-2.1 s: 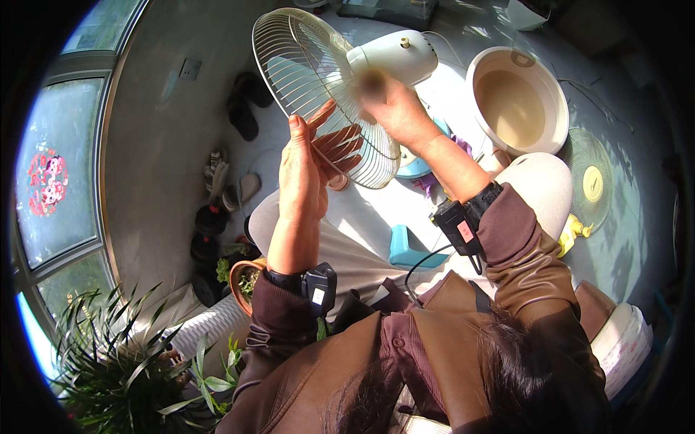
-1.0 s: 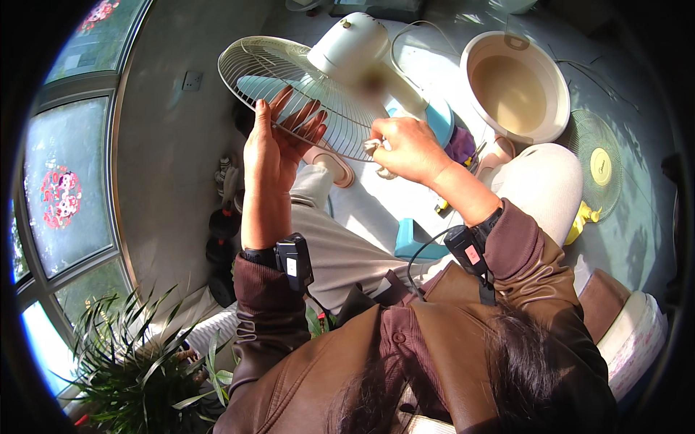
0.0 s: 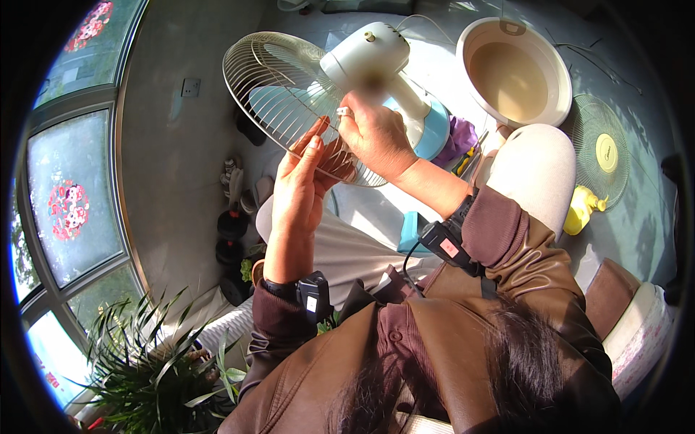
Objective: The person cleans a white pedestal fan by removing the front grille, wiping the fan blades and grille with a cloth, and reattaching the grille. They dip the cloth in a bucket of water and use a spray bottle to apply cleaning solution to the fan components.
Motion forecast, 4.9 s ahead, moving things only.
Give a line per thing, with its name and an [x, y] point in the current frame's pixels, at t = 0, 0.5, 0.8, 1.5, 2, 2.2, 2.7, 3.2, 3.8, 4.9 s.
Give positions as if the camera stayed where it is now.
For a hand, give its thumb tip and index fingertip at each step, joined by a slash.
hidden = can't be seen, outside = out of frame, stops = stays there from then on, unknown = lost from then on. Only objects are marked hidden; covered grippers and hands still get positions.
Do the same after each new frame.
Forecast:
white and blue electric fan: [331, 85] [330, 85] [331, 85] [325, 84] [321, 85] [322, 84] [318, 84] [316, 86] [316, 88] [321, 90]
small off-white cloth: [343, 113] [340, 108] [342, 99] [330, 118] [323, 119] [325, 124] [349, 121] [326, 150] [364, 125] [332, 103]
left hand: [314, 139]/[323, 122] [319, 143]/[329, 127] [320, 143]/[331, 127] [303, 135]/[312, 120] [301, 136]/[310, 119] [299, 136]/[308, 120] [280, 128]/[296, 119] [270, 123]/[287, 116] [267, 124]/[287, 116] [288, 150]/[305, 138]
right hand: [346, 110]/[348, 106] [340, 108]/[345, 105] [337, 108]/[340, 104] [323, 127]/[320, 105] [318, 118]/[321, 112] [325, 113]/[331, 107] [339, 117]/[343, 109] [334, 135]/[338, 128] [362, 124]/[365, 118] [340, 102]/[335, 97]

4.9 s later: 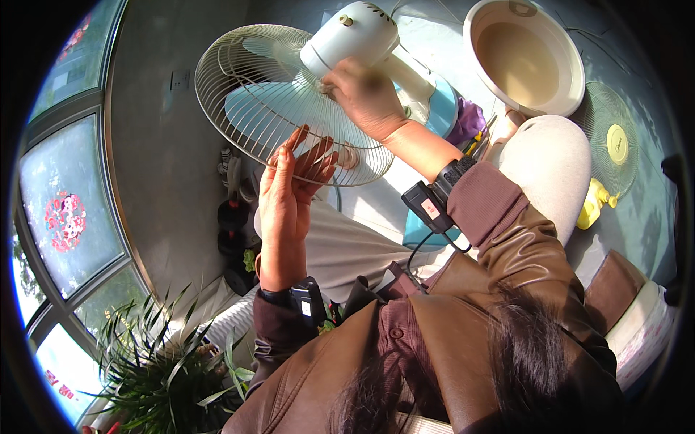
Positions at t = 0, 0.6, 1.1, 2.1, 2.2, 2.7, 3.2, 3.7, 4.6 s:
white and blue electric fan: [315, 78] [311, 86] [307, 82] [308, 90] [309, 91] [312, 86] [307, 87] [311, 88] [312, 81]
small off-white cloth: [329, 90] [355, 105] [334, 98] [346, 110] [349, 115] [337, 106] [329, 101] [360, 106] [356, 109]
left hand: [281, 149]/[301, 132] [277, 159]/[297, 141] [277, 153]/[298, 136] [265, 160]/[286, 145] [265, 163]/[287, 148] [274, 162]/[295, 146] [277, 161]/[299, 144] [268, 163]/[290, 148] [244, 141]/[267, 137]
right hand: [338, 89]/[332, 83] [360, 104]/[345, 101] [342, 98]/[332, 90] [349, 109]/[340, 107] [352, 111]/[343, 110] [344, 111]/[342, 105] [339, 103]/[333, 96] [358, 102]/[352, 100] [359, 109]/[352, 107]

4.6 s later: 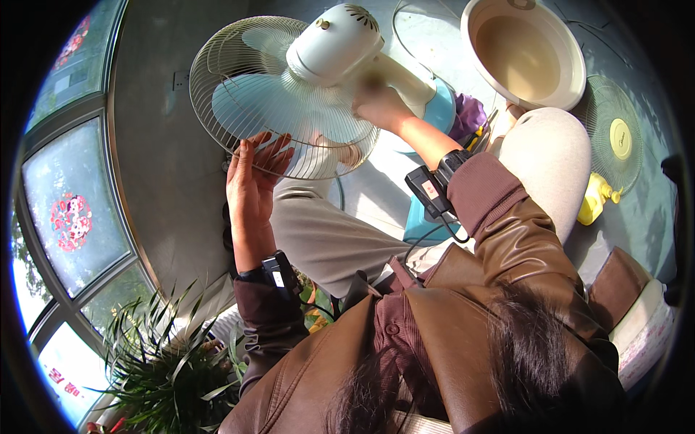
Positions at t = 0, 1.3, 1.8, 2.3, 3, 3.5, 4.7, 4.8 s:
white and blue electric fan: [307, 80] [306, 90] [308, 88] [312, 84] [314, 85] [310, 86] [300, 98] [301, 99]
small off-white cloth: [354, 106] [346, 103] [350, 101] [350, 105] [378, 117] [391, 122] [336, 91] [337, 91]
left hand: [242, 141]/[265, 136] [253, 156]/[277, 150] [257, 153]/[280, 148] [255, 153]/[278, 149] [247, 152]/[270, 149] [243, 152]/[267, 148] [240, 161]/[258, 145] [241, 162]/[257, 144]
right hand: [357, 106]/[350, 104] [359, 103]/[353, 101] [364, 105]/[359, 103] [363, 119]/[359, 116] [380, 120]/[376, 119] [390, 121]/[389, 119] [358, 92]/[346, 88] [355, 94]/[344, 90]

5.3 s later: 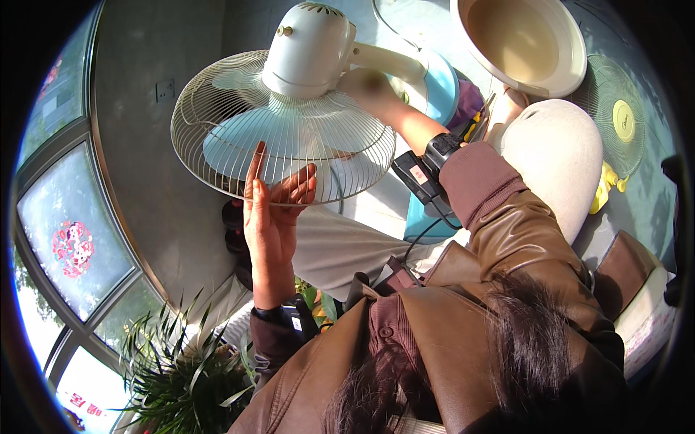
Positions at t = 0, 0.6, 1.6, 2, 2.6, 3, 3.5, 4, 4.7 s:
white and blue electric fan: [299, 98] [308, 92] [301, 94] [299, 96] [299, 93] [294, 87] [289, 78] [309, 117] [330, 90]
small off-white cloth: hidden hidden [338, 98] [348, 97] [326, 108] [357, 81] [379, 104] [384, 123] hidden
left hand: [253, 182]/[259, 148] [273, 179]/[281, 147] [267, 177]/[277, 144] [265, 179]/[275, 146] [261, 181]/[270, 147] [226, 161]/[245, 145] [198, 130]/[219, 117] [211, 137]/[223, 128] [240, 75]/[251, 74]
right hand: [341, 83]/[339, 85] [357, 83]/[357, 72] [339, 93]/[338, 93] [360, 93]/[351, 92] [334, 106]/[327, 101] [381, 94]/[379, 92] [383, 101]/[377, 96] [383, 117]/[381, 123] [392, 126]/[390, 124]

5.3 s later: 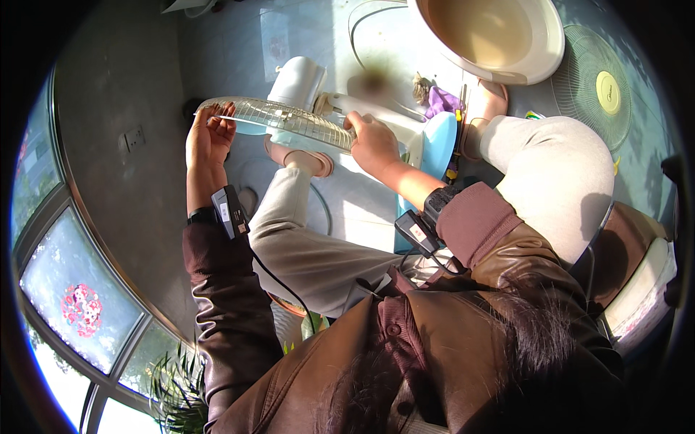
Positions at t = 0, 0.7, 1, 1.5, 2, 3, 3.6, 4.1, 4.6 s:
white and blue electric fan: [293, 112] [285, 149] [279, 157] [268, 156] [262, 153] [254, 157] [286, 161] [294, 155] [292, 155]
small off-white cloth: hidden [314, 166] [308, 164] [285, 163] [268, 174] [256, 166] [336, 84] [553, 184] [547, 189]
left hand: [209, 106]/[218, 105] [257, 178]/[265, 173] [252, 191]/[259, 188] [246, 193]/[254, 192] [257, 198]/[262, 195] [265, 197]/[269, 194] [261, 185]/[268, 179] [254, 184]/[258, 182] [254, 193]/[258, 190]
right hand: [359, 139]/[347, 123] [335, 180]/[312, 167] [309, 160]/[305, 148] [283, 156]/[283, 152] [270, 174]/[270, 170] [266, 164]/[268, 160] [317, 6]/outside [557, 164]/[554, 156] [522, 164]/[528, 156]

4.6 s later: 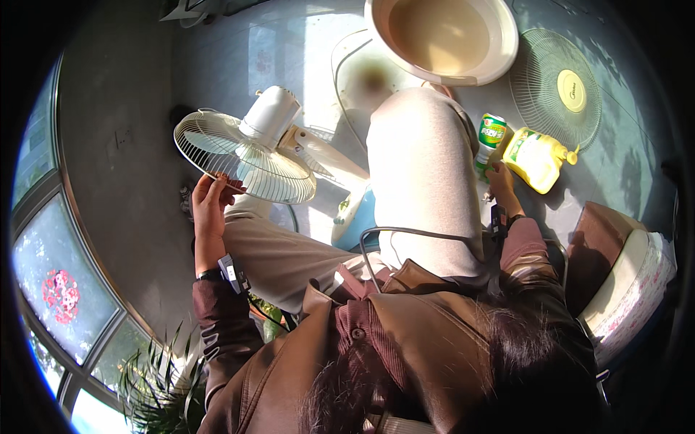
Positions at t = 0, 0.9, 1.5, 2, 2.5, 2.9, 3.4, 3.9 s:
white and blue electric fan: [258, 146] [260, 148] [252, 151] [242, 146] stops
small off-white cloth: [503, 179] [496, 191] stops
green and white spray bottle: [490, 139] [504, 137] [485, 23] [277, 152] [317, 149] [335, 153] [307, 164] [307, 183]
left hand: [221, 177]/[225, 176] [222, 176]/[226, 175] [227, 173]/[232, 170] [225, 180]/[229, 177] [226, 179]/[230, 176] [230, 171]/[234, 156] [232, 169]/[225, 144] [233, 168]/[226, 143]
right hand: [486, 171]/[492, 163] [502, 142]/[506, 130] outside [275, 182]/[264, 160] [292, 170]/[303, 159] [298, 160]/[299, 144] [289, 188]/[299, 172] [293, 203]/[299, 181]

